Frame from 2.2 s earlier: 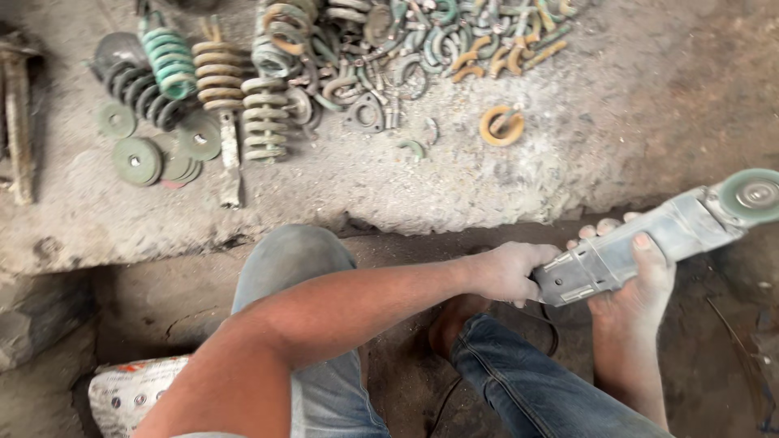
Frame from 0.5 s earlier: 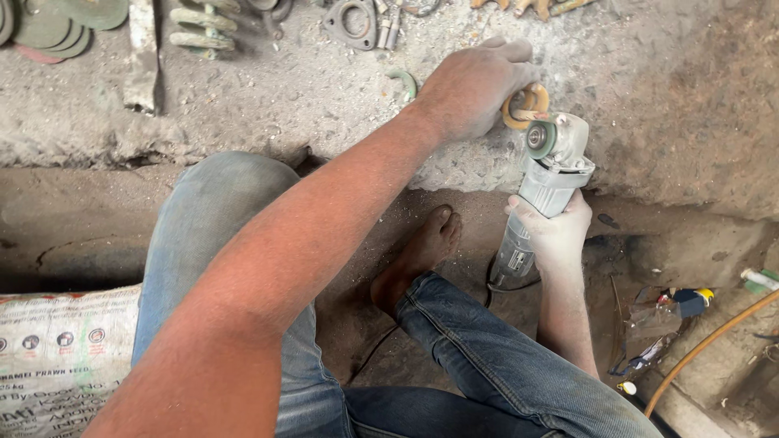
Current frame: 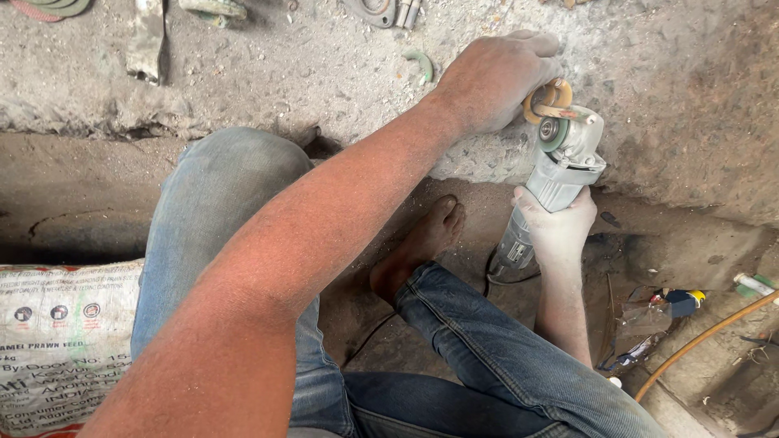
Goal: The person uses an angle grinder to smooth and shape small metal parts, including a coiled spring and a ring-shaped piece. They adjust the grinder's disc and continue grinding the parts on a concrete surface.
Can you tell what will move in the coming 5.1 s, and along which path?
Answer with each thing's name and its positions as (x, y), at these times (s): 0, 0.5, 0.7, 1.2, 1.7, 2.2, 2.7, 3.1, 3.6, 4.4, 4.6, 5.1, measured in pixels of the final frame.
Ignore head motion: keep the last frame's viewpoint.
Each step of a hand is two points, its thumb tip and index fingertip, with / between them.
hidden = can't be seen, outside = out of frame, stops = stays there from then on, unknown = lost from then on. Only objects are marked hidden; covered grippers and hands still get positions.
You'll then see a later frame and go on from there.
grey angle grinder: (554, 189) (553, 188) (552, 187) (553, 184) (555, 184) (555, 186) (556, 188) (595, 191) (613, 202) (630, 200) (629, 184) (682, 133)
left hand: (539, 94)/(541, 78) (543, 86)/(538, 80) (540, 85)/(536, 79) (539, 82)/(542, 75) (541, 86)/(545, 75) (541, 84)/(549, 74) (543, 87)/(548, 76) (544, 85)/(541, 69) (555, 236)/(559, 222) (557, 255)/(534, 208) (555, 252)/(532, 204) (529, 265)/(535, 241)
right hand: (522, 192)/(549, 176) (517, 189)/(549, 175) (517, 188)/(550, 176) (518, 189)/(551, 176) (519, 188)/(554, 178) (522, 192)/(555, 181) (522, 192)/(556, 181) (564, 190)/(570, 179) (617, 198)/(596, 188) (632, 190)/(615, 176) (603, 170)/(612, 159) (632, 136)/(665, 124)

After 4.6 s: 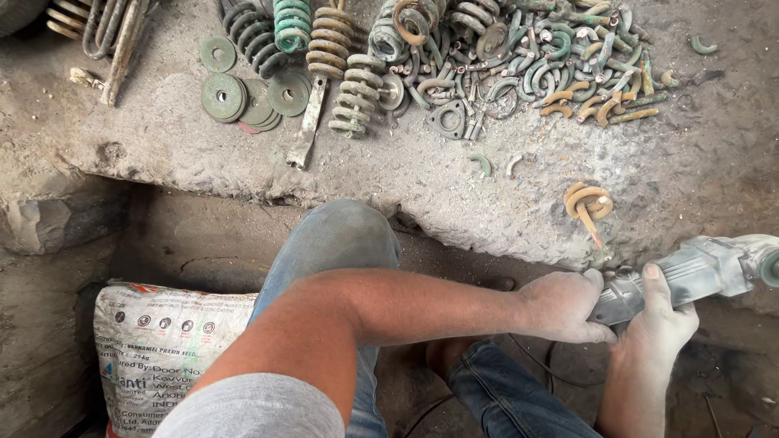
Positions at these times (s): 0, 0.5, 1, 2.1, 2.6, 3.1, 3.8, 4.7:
grey angle grinder: (682, 279) (735, 235) (723, 223) (732, 215) stops
long yellow-orange coil spring: (415, 17) (415, 17) (415, 17) outside (418, 118) (411, 134) stops
left hand: (612, 348)/(584, 297) (582, 358)/(588, 333) (610, 311)/(600, 293) (443, 9)/outside (413, 148)/(409, 100) (409, 165)/(398, 147) (243, 105)/(217, 86) (215, 128)/(187, 102)
right hand: (654, 266)/(665, 257) (685, 237)/(720, 229) (692, 234)/(715, 225) (692, 253)/(719, 248) (658, 249)/(677, 243) (578, 251)/(622, 231) (659, 217)/(673, 207) outside

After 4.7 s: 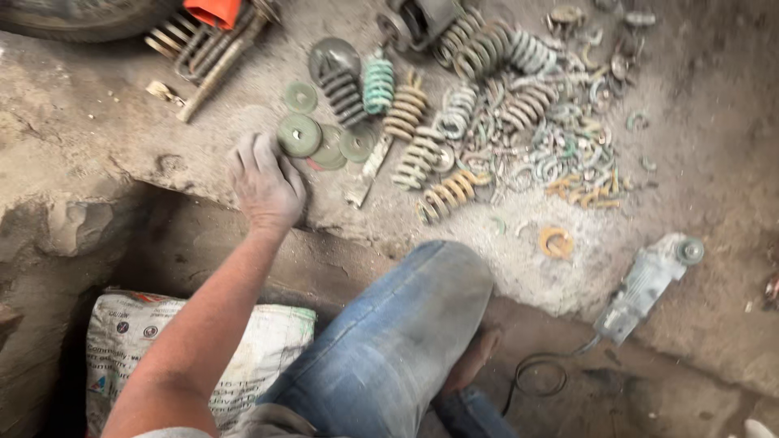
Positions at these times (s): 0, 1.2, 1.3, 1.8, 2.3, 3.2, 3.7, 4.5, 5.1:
grey angle grinder: (645, 286) (599, 271) (553, 278) (477, 256) (470, 255) (397, 262) (333, 268) (472, 255) (462, 243)
flat metal grinder wrench: (370, 170) (370, 170) (370, 170) (370, 170) (370, 170) hidden hidden (512, 181) (512, 193)
left hand: (283, 158)/(267, 134) (391, 188)/(394, 177) (494, 249)/(490, 201) (474, 203)/(457, 174) (457, 200)/(443, 176) (367, 206)/(374, 183) (263, 224)/(320, 194) (457, 199)/(452, 189) (445, 180)/(447, 173)
right hand: (713, 373)/(742, 395) (552, 279)/(573, 265) (516, 283)/(532, 264) (442, 270)/(460, 247) (456, 245)/(462, 236) (465, 180)/(468, 172) (376, 183)/(362, 177) (498, 190)/(499, 168) (492, 203)/(501, 180)

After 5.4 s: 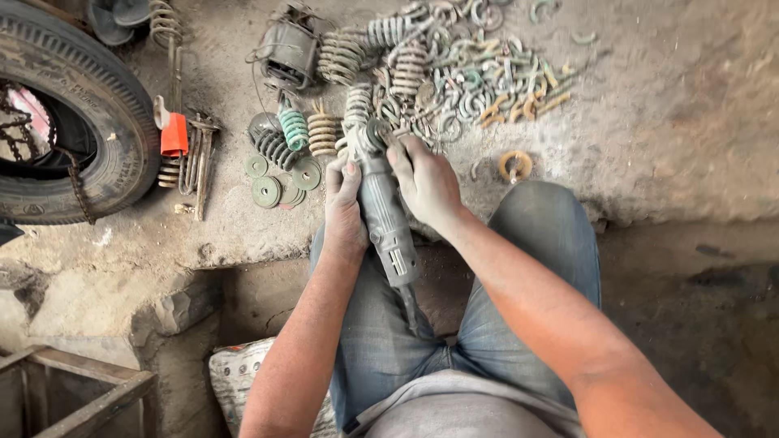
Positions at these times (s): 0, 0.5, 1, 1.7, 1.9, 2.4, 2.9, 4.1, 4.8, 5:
flat metal grinder wrench: (391, 142) (394, 149) (389, 145) (384, 151) (384, 150) (396, 156) (395, 159) hidden (415, 157) (429, 143)
left hand: (350, 165)/(354, 158) (349, 165)/(352, 162) (346, 163)/(347, 153) (334, 157)/(358, 143) (332, 156)/(357, 141) (342, 159)/(367, 150) (346, 166)/(366, 150) (343, 160)/(354, 144) (375, 162)/(357, 154) (376, 162)/(362, 154)
right hand: (392, 150)/(401, 144) (394, 149)/(402, 159) (387, 147)/(398, 153) (376, 160)/(395, 154) (376, 157)/(393, 150) (385, 167)/(402, 163) (404, 173)/(407, 168) (387, 151)/(402, 155) (413, 155)/(413, 164) (419, 144)/(416, 139)

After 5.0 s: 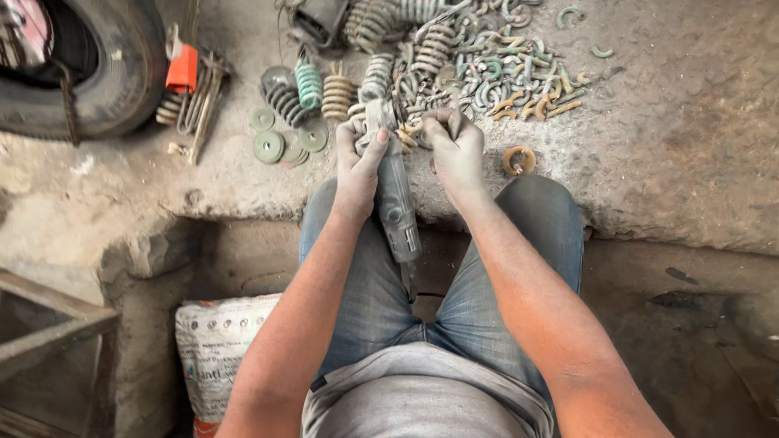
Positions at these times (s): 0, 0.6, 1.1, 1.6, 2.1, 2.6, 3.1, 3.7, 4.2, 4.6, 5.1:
flat metal grinder wrench: (438, 124) (423, 116) (432, 123) (424, 107) (441, 109) (437, 136) (430, 129) (432, 127) (417, 124) (410, 127) (401, 135)
left hand: (384, 133)/(370, 125) (396, 143)/(376, 129) (381, 137)/(375, 130) (376, 133)/(376, 128) (377, 132)/(376, 126) (377, 132)/(376, 128) (379, 134)/(377, 129) (380, 136)/(376, 131) (364, 129)/(369, 133) (360, 124)/(372, 129) (357, 119)/(381, 126)
right hand: (427, 124)/(425, 120) (405, 122)/(409, 108) (440, 100)/(431, 112) (406, 119)/(413, 109) (453, 107)/(439, 137) (442, 126)/(433, 161) (430, 129)/(423, 164) (431, 119)/(427, 157) (421, 129)/(416, 157) (402, 147)/(413, 150) (411, 156)/(412, 133)

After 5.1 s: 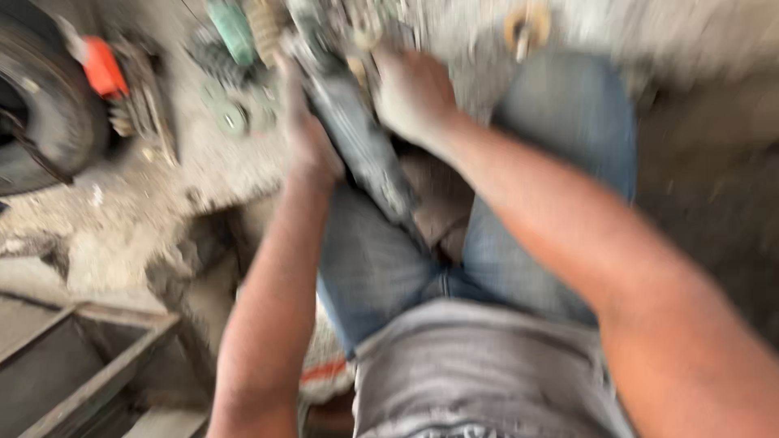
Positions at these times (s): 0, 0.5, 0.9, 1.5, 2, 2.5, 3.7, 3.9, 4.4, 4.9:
grey angle grinder: (351, 122) (352, 127) (347, 161) (337, 160) (331, 173) (370, 128) (413, 179) (406, 183) (425, 176) (498, 175)
flat metal grinder wrench: (353, 50) (344, 67) (336, 81) (319, 79) (329, 71) (393, 35) (470, 36) (442, 33) (472, 61) (579, 62)
left hand: (282, 58)/(323, 49) (272, 64)/(325, 52) (287, 143)/(315, 106) (276, 138)/(313, 112) (267, 141)/(329, 137) (345, 85)/(316, 46) (391, 153)/(375, 75) (378, 155)/(367, 78) (397, 146)/(379, 70) (489, 134)/(471, 63)

